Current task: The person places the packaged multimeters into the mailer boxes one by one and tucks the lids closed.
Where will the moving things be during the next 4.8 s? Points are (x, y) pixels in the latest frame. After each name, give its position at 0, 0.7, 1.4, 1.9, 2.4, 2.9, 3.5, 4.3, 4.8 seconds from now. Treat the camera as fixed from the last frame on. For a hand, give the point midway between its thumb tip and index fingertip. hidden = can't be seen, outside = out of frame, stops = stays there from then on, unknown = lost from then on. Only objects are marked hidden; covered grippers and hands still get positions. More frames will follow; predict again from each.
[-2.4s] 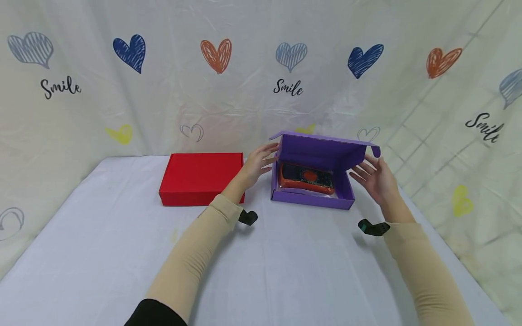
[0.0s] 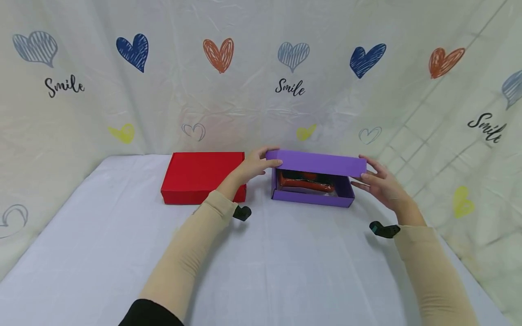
left hand: (288, 155) (285, 162) (284, 173) (284, 178) (284, 180) stops
right hand: (368, 166) (362, 171) (358, 180) (356, 183) (353, 184) (347, 184) (341, 186) stops

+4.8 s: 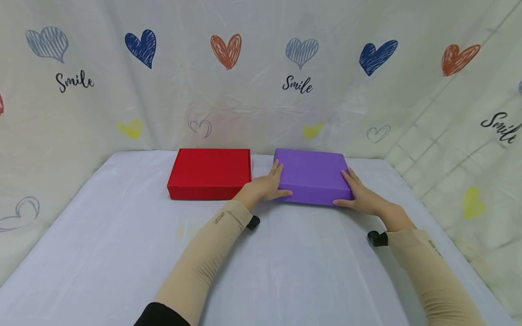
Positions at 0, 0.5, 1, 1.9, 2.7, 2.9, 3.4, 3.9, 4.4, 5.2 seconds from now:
left hand: (294, 178) (295, 178) (295, 179) (289, 180) (281, 192) (282, 192) (284, 194) (285, 195) (285, 196) (284, 191)

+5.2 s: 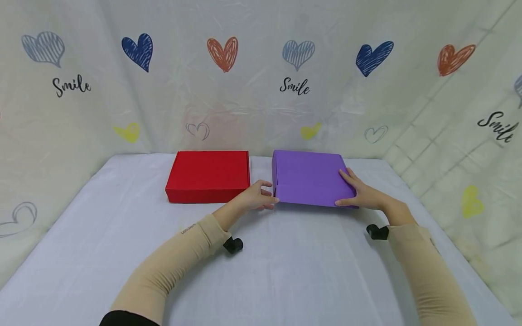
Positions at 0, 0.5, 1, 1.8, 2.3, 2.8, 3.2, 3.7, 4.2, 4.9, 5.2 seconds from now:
left hand: (282, 193) (286, 184) (287, 183) (287, 184) (287, 184) (288, 184) (288, 184) (289, 182) stops
right hand: (346, 186) (358, 191) (364, 203) (366, 204) (366, 206) (367, 204) (365, 198) (361, 190) (351, 186) (347, 186) (347, 186)

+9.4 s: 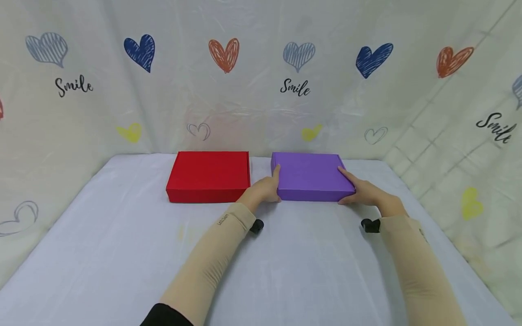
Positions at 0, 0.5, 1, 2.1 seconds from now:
purple mailer box: (312, 177) (312, 177) (310, 177) (301, 178)
left hand: (287, 182) (288, 181) (286, 176) (271, 183)

